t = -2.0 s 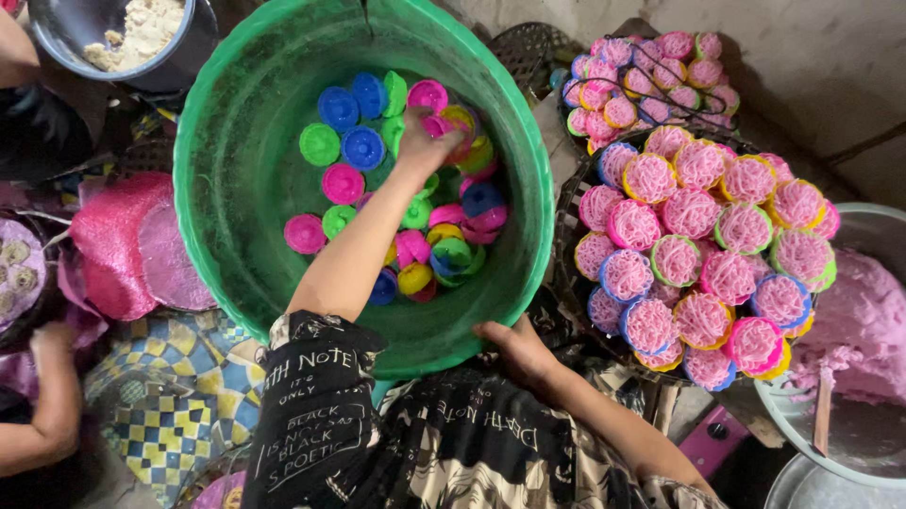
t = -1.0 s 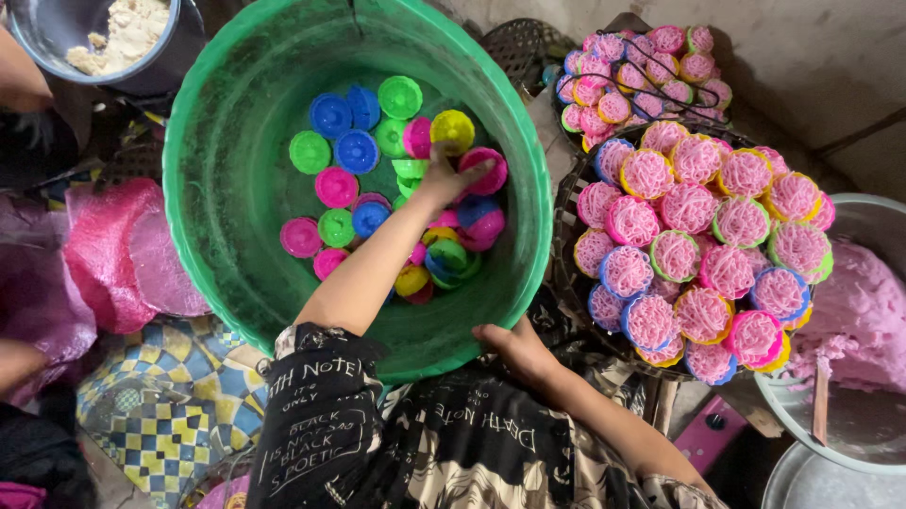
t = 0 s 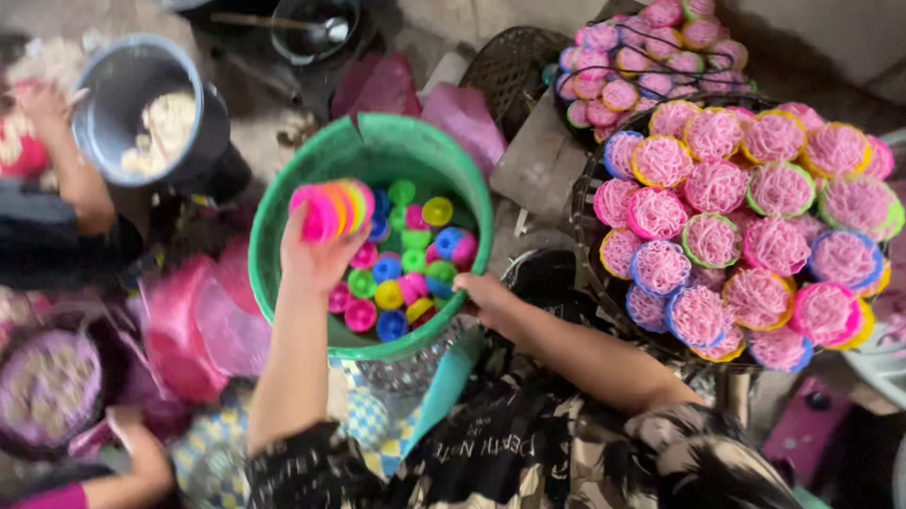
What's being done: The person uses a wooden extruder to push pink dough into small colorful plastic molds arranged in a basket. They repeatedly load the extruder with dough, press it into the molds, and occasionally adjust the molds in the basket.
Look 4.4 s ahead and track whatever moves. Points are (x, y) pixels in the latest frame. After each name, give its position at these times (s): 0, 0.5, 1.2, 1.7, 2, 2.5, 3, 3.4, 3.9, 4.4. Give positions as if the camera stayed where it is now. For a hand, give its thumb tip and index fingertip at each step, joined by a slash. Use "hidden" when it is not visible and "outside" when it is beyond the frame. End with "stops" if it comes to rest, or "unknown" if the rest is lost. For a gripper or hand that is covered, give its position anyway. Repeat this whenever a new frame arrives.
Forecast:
green plastic basin: (371, 236) (404, 191) (428, 166) (431, 158) stops
stack of pink, yellow and green molds: (331, 209) (321, 302) (358, 302) (358, 206) (491, 196) (641, 202) (665, 208) (774, 233) (692, 206) (695, 211)
pink plastic mold: hidden hidden hidden hidden hidden (866, 268) (806, 271) (824, 275) stops
pink plastic mold: hidden hidden hidden hidden hidden hidden hidden hidden (798, 280) (781, 276)
left hand: (301, 203)/(330, 188) (289, 302)/(315, 284) (328, 300)/(355, 286) (319, 202)/(355, 171) (469, 161)/(508, 150) (596, 158)/(645, 170) (621, 164)/(664, 165) (756, 199)/(740, 181) (665, 177)/(661, 163) (672, 181)/(664, 167)
right hand: (454, 283)/(452, 281) (435, 231)/(437, 234) (460, 213)/(480, 208) (349, 248)/(352, 187) (478, 242)/(495, 153) (820, 301)/(877, 210) (772, 307)/(810, 223) (787, 307)/(854, 197) (771, 310)/(784, 229) (745, 298)/(776, 208)

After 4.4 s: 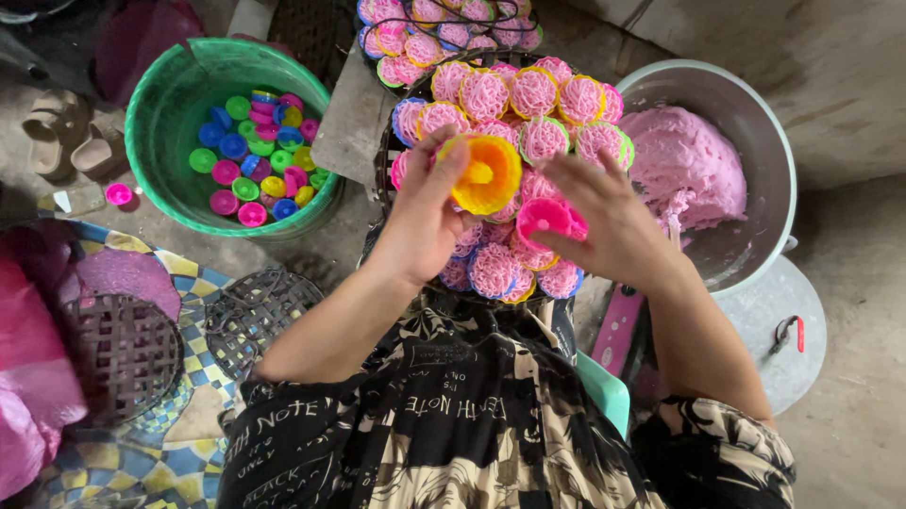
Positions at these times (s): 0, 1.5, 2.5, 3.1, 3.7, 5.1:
stack of pink, yellow and green molds: (481, 174) (459, 158) (466, 115) (498, 100) (518, 89) hidden
left hand: (451, 151)/(452, 132) (425, 134)/(437, 116) (441, 84)/(454, 70) (450, 103)/(437, 65) (478, 209)/(473, 193) (233, 138)/(212, 128)
right hand: (531, 245)/(537, 164) (486, 139)/(479, 115) (489, 111)/(480, 74) (513, 90)/(513, 86) (534, 84)/(525, 76) (660, 121)/(663, 110)

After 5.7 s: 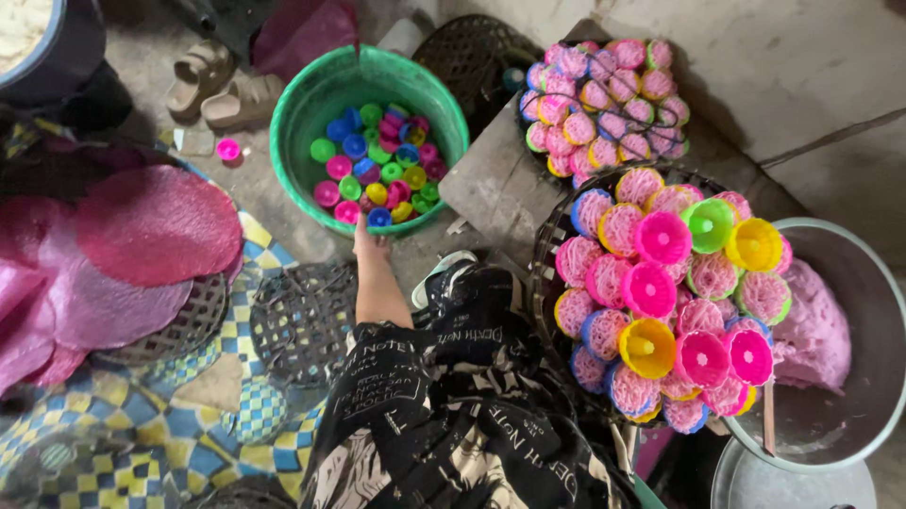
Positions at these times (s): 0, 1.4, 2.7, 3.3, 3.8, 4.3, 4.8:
green plastic basin: (369, 141) (296, 241) (247, 283) (255, 277) (253, 281) (261, 272) (274, 273)
stack of multicolored molds: hidden (396, 197) (356, 199) (346, 222) (343, 202) (386, 204) (398, 205)
left hand: (356, 200)/(369, 207) (129, 341)/(3, 364) (344, 228)/(364, 176) (332, 249)/(355, 197) (352, 234)/(348, 170) (380, 193)/(368, 135) (398, 199)/(388, 151)
right hand: (773, 450)/(781, 434) (446, 334)/(440, 316) (424, 360)/(416, 335) (423, 360)/(417, 335) (421, 362)/(414, 338) (424, 356)/(418, 336) (423, 345)/(415, 328)

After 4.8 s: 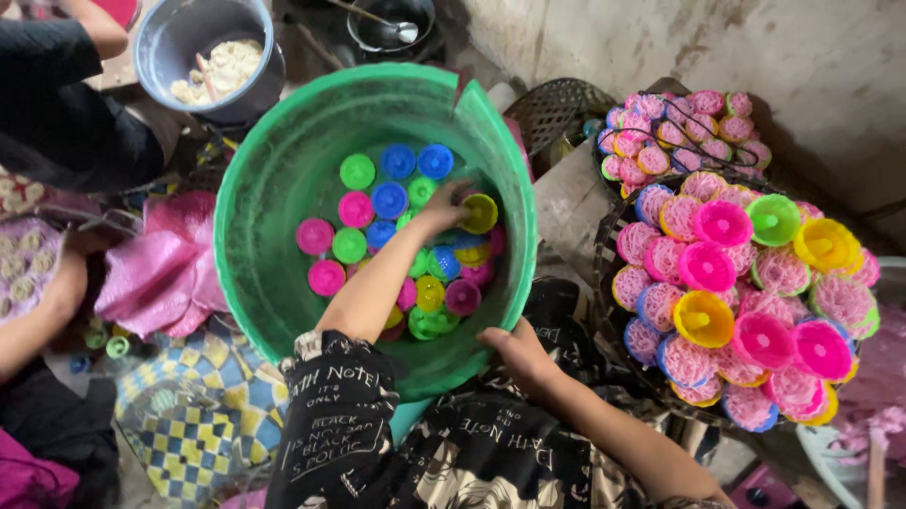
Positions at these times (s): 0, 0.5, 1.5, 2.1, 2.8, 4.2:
green plastic basin: (375, 230) (396, 256) (465, 166) stops
stack of multicolored molds: (477, 213) (352, 258) (376, 280) (522, 260) (547, 255) (663, 231)
left hand: (478, 208)/(475, 168) (335, 267)/(353, 240) (366, 284)/(375, 269) (513, 288)/(528, 235) (536, 281)/(552, 235) (677, 279)/(670, 200)
right hand: (484, 331)/(478, 319) (449, 301)/(451, 300) (407, 234)/(410, 218) (571, 269)/(566, 242) (816, 297)/(814, 284) (741, 328)/(768, 269)

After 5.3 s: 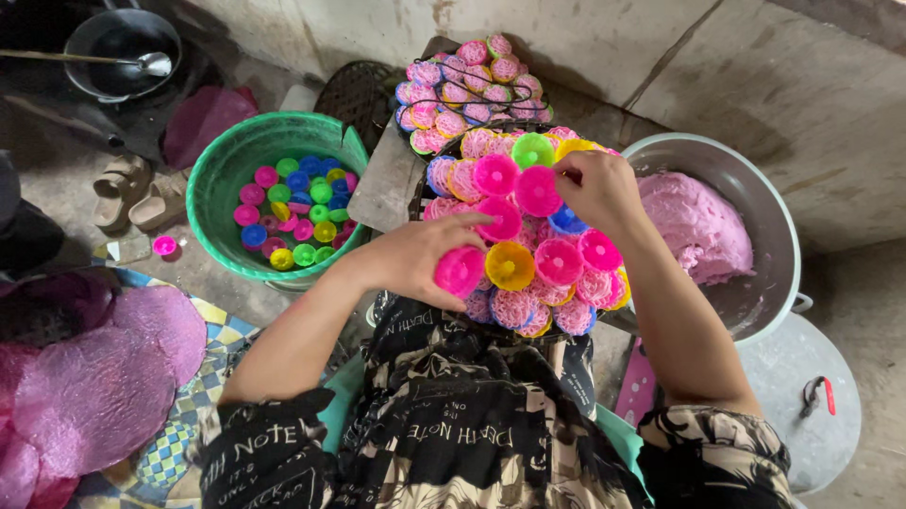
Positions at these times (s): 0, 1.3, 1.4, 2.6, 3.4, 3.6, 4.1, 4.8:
stack of multicolored molds: (459, 270) (467, 256) (468, 255) (447, 272) (394, 280) (380, 282) (327, 258) (334, 269)
pink plastic mold: (538, 191) (537, 199) (537, 199) (521, 210) stops
left hand: (458, 312)/(481, 245) (453, 293)/(479, 240) (453, 292)/(477, 238) (441, 311)/(472, 244) (400, 326)/(417, 250) (382, 325)/(398, 252) (330, 291)/(337, 230) (335, 304)/(348, 242)
right hand: (558, 180)/(557, 171) (554, 189)/(552, 179) (555, 190)/(552, 180) (520, 242)/(508, 226) (515, 255)/(500, 238) (559, 230)/(549, 211) (547, 247)/(537, 232) (544, 251)/(536, 240)

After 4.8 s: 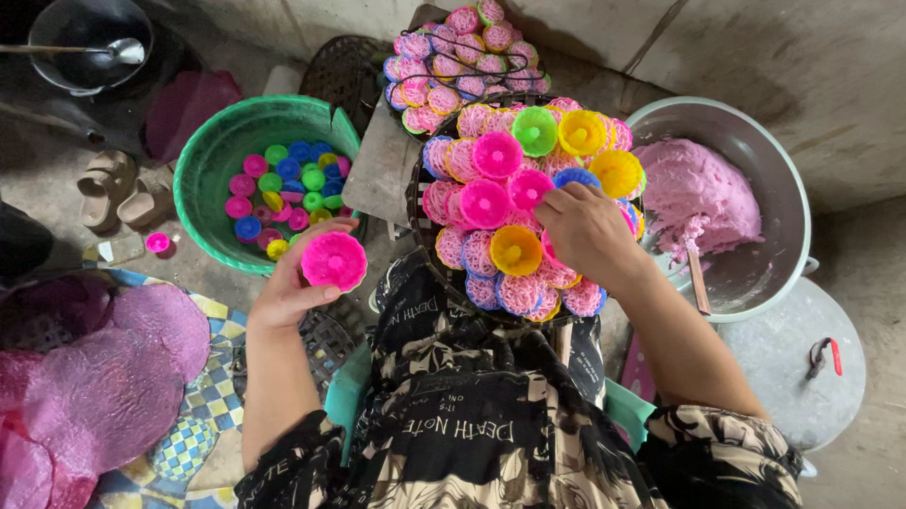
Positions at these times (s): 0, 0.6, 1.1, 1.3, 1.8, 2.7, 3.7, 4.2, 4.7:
stack of multicolored molds: (333, 262) (443, 268) (449, 253) (448, 252) (449, 251) (285, 222) (293, 210) hidden hidden
wooden extruder: hidden hidden hidden hidden hidden hidden (639, 392) (818, 287) (408, 188)
left hand: (337, 298)/(346, 233) (443, 311)/(463, 238) (452, 297)/(464, 227) (454, 296)/(466, 226) (454, 295)/(468, 225) (259, 207)/(276, 202) (265, 182)/(275, 185) (499, 167)/(505, 92) (410, 114)/(396, 72)
right hand: (549, 231)/(540, 219) (551, 226)/(542, 217) (554, 227)/(542, 216) (552, 226)/(543, 216) (537, 228)/(538, 221) (582, 342)/(588, 337) (659, 442)/(637, 440) (776, 408)/(772, 369) (610, 162)/(625, 129)

